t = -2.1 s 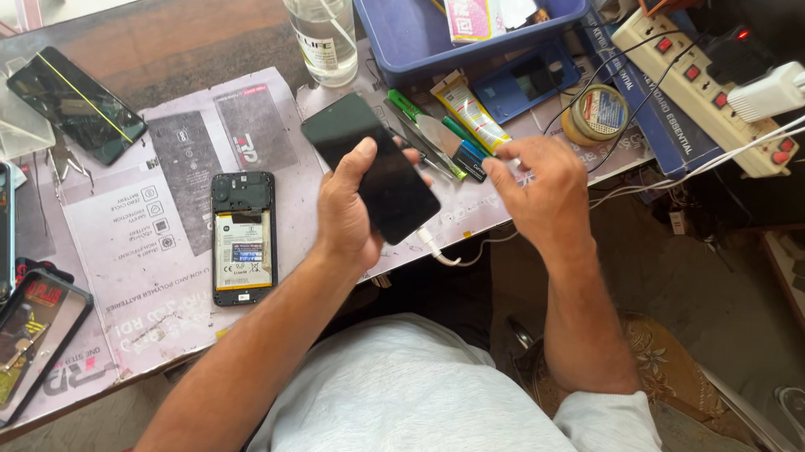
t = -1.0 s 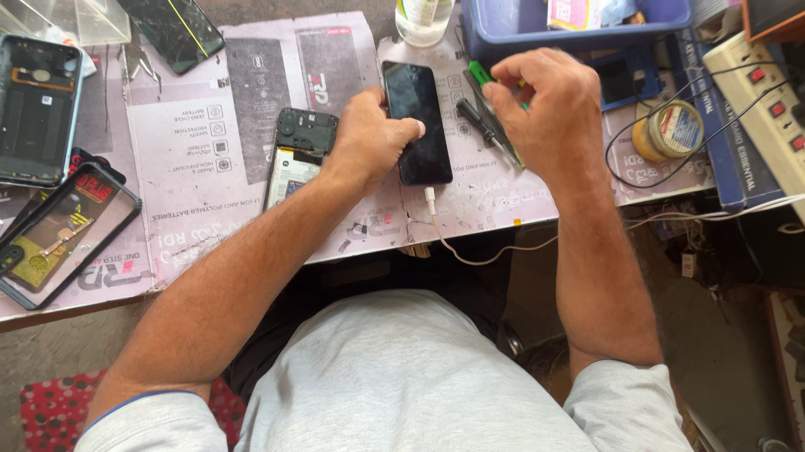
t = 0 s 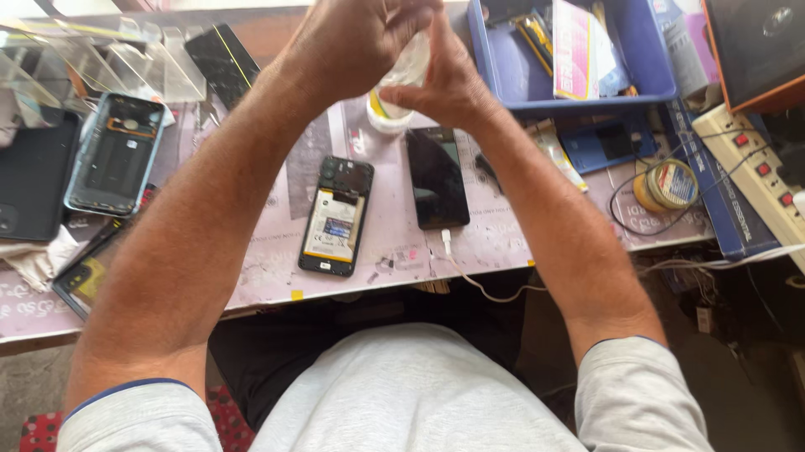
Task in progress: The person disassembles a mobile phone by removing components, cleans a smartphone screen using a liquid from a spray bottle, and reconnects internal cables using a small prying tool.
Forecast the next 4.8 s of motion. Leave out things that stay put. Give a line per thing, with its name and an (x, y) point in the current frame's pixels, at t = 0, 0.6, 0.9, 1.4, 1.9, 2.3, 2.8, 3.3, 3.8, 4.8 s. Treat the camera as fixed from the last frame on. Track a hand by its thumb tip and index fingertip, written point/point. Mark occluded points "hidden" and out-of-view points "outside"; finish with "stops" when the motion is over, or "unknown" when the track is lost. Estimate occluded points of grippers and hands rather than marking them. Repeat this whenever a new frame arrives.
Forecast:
black smartphone: (438, 177) (438, 177) (438, 177) (438, 177) (453, 171) (454, 172) (460, 171) (465, 167) (468, 148) (467, 160)
clear spray bottle: (400, 78) (382, 78) (405, 57) (531, 164) (549, 200) (554, 197) (553, 206) (555, 200) (556, 197) (575, 196)
right hand: (383, 95)/(408, 11) (370, 105)/(384, 10) (377, 69)/(411, 7) (504, 214)/(559, 108) (515, 216)/(580, 172) (517, 213)/(585, 161) (526, 223)/(586, 166) (529, 226)/(585, 167) (533, 225)/(584, 168) (546, 251)/(565, 249)

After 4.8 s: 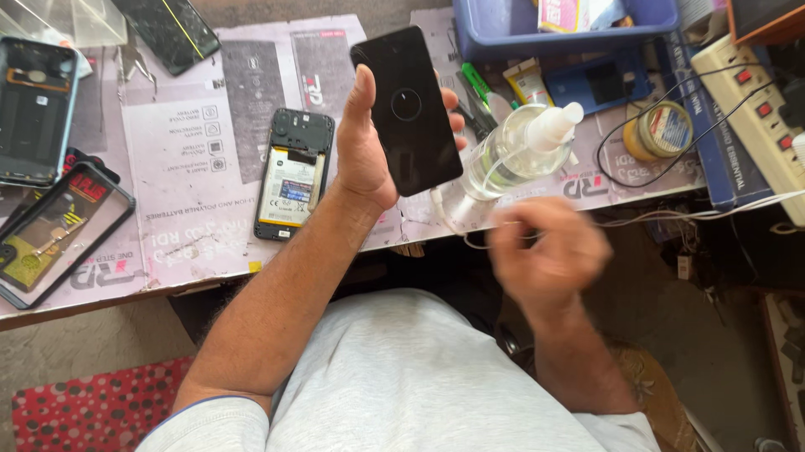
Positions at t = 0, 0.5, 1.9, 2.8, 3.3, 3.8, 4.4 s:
black smartphone: (407, 110) (403, 111) (392, 134) (402, 121) (387, 96) (400, 92) (389, 93)
clear spray bottle: (516, 153) (516, 153) (516, 153) (541, 137) (518, 275) (477, 194) (467, 178)
white charging cable: (438, 200) (449, 196) (469, 259) (607, 254) stops
left hand: (360, 74)/(434, 81) (363, 95)/(424, 75) (353, 97)/(415, 94) (368, 81)/(426, 67) (335, 42)/(402, 35) (341, 46)/(392, 46) (338, 45)/(377, 50)
right hand: (506, 207)/(526, 204) (442, 194)/(457, 193) (459, 265)/(468, 252) (493, 160)/(593, 77) (562, 263)/(554, 126) (430, 201)/(497, 147) (423, 175)/(484, 128)

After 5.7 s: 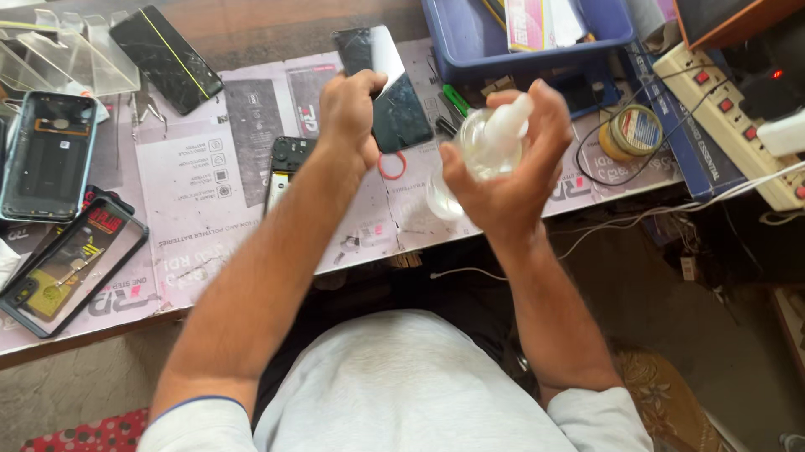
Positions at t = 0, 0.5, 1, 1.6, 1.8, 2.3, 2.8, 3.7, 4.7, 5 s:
black smartphone: (382, 90) hidden hidden (400, 100) stops
clear spray bottle: (478, 153) (459, 156) (459, 156) (474, 165) (472, 164) (472, 160) (475, 163) (468, 162) (468, 148) (468, 162)
white charging cable: (438, 275) (438, 275) (490, 270) (555, 183) (571, 169) (542, 151) (542, 133) (538, 121) (552, 151) (534, 145)
left hand: (380, 76)/(384, 77) (415, 148)/(402, 141) unknown
right hand: (443, 151)/(528, 99) (474, 228)/(499, 201) (445, 290)/(442, 284) (533, 200)/(535, 185) (562, 187)/(535, 176) (521, 173)/(527, 157) (511, 159)/(527, 145) (501, 151)/(517, 139) (528, 165)/(537, 153) (510, 160)/(524, 148)

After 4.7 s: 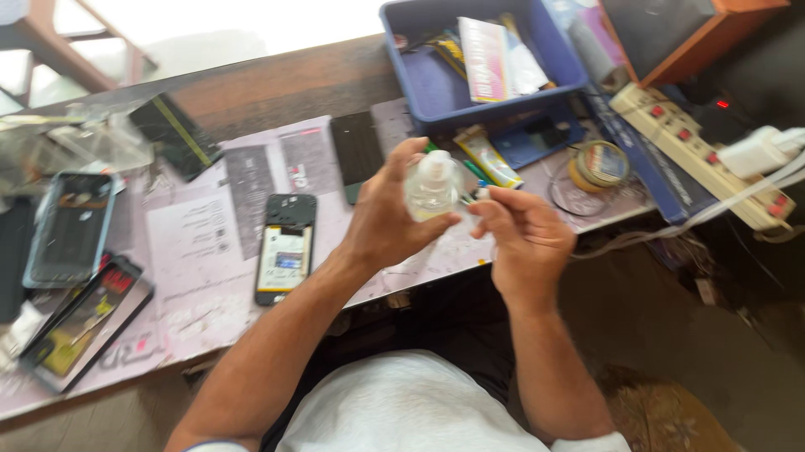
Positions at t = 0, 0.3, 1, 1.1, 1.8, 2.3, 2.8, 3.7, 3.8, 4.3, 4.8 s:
black smartphone: (360, 157) (360, 157) (360, 157) (360, 157) (360, 157) hidden hidden (363, 153) (365, 148) (384, 144) (400, 194)
clear spray bottle: (430, 192) (427, 206) (432, 218) (433, 220) (431, 220) (379, 143) (246, 100) (269, 119) stops
white charging cable: (483, 193) (459, 191) (451, 184) (450, 184) (449, 181) (492, 205) (466, 217) (460, 208) (460, 208) (457, 220) (445, 239)
left hand: (456, 218)/(421, 142) (434, 181)/(443, 153) (435, 171)/(449, 185) (435, 170)/(449, 186) (431, 167)/(447, 181) (410, 171)/(361, 109) (266, 99)/(197, 52) (378, 159)/(334, 138) (377, 154)/(341, 138) (372, 132)/(404, 129) (373, 163)/(409, 162)
right hand: (479, 204)/(486, 193) (459, 202)/(470, 190) (447, 196)/(462, 186) (448, 196)/(461, 185) (446, 195)/(461, 183) (501, 211)/(498, 201) (470, 224)/(471, 212) (460, 216)/(464, 204) (465, 217)/(466, 205) (457, 233)/(472, 217) (454, 246)/(455, 236)

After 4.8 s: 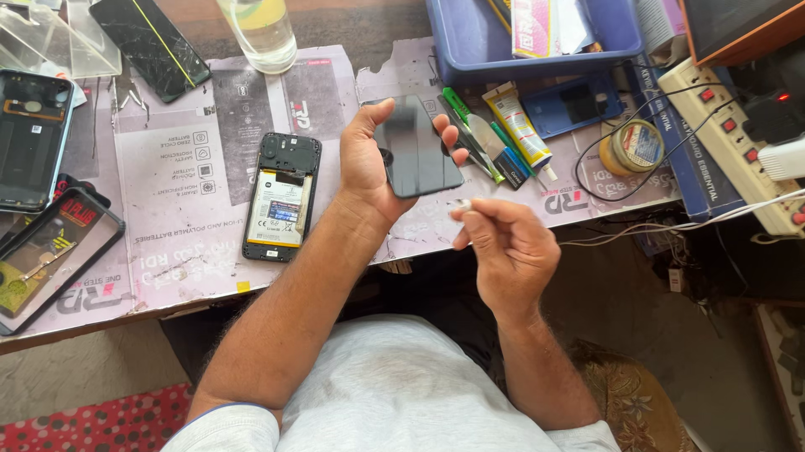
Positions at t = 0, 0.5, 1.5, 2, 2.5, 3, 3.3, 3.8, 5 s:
black smartphone: (413, 146) (406, 145) (396, 127) (396, 127) (397, 128) (398, 123) (403, 123) stops
white charging cable: (460, 206) (432, 198) (442, 197) (444, 199) (439, 202) (443, 204) (448, 203) (441, 197) (448, 204)
left hand: (387, 106)/(428, 110) (381, 109)/(412, 109) (393, 103)/(409, 96) (402, 105)/(411, 98) (405, 107)/(413, 97) (407, 106)/(409, 82) (414, 109)/(412, 81) (410, 107)/(407, 80) (421, 120)/(416, 84)
right hand: (470, 215)/(472, 204) (441, 209)/(441, 201) (442, 205)/(452, 197) (442, 204)/(451, 198) (438, 206)/(445, 200) (439, 204)/(452, 189) (444, 199)/(451, 192) (437, 201)/(450, 195) (444, 199)/(452, 196)

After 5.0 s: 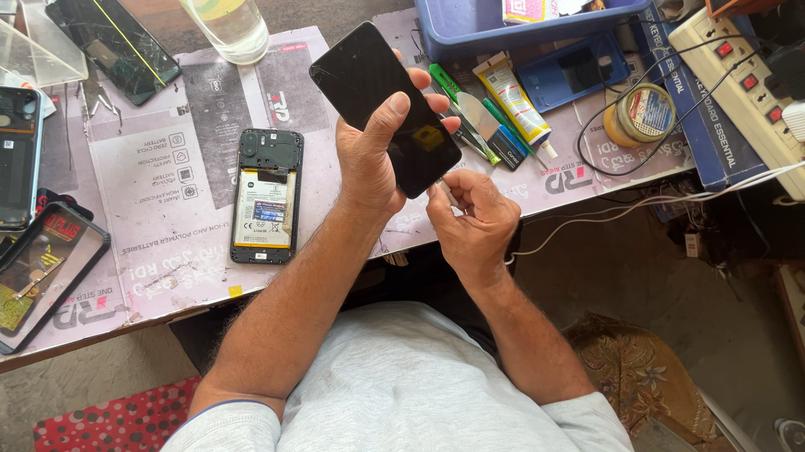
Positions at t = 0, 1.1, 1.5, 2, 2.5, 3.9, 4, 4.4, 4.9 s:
white charging cable: (443, 187) (439, 188) (433, 201) stops
left hand: (404, 103)/(398, 61) (408, 104)/(403, 63) (401, 106)/(420, 66) (298, 177)/(294, 127) (235, 130)/(224, 105) (239, 124)/(235, 114) stops
right hand: (435, 185)/(444, 182) (432, 190)/(453, 187) (450, 155)/(432, 140) (425, 146)/(406, 133) (397, 139)/(389, 125) (392, 136)/(388, 119) stops

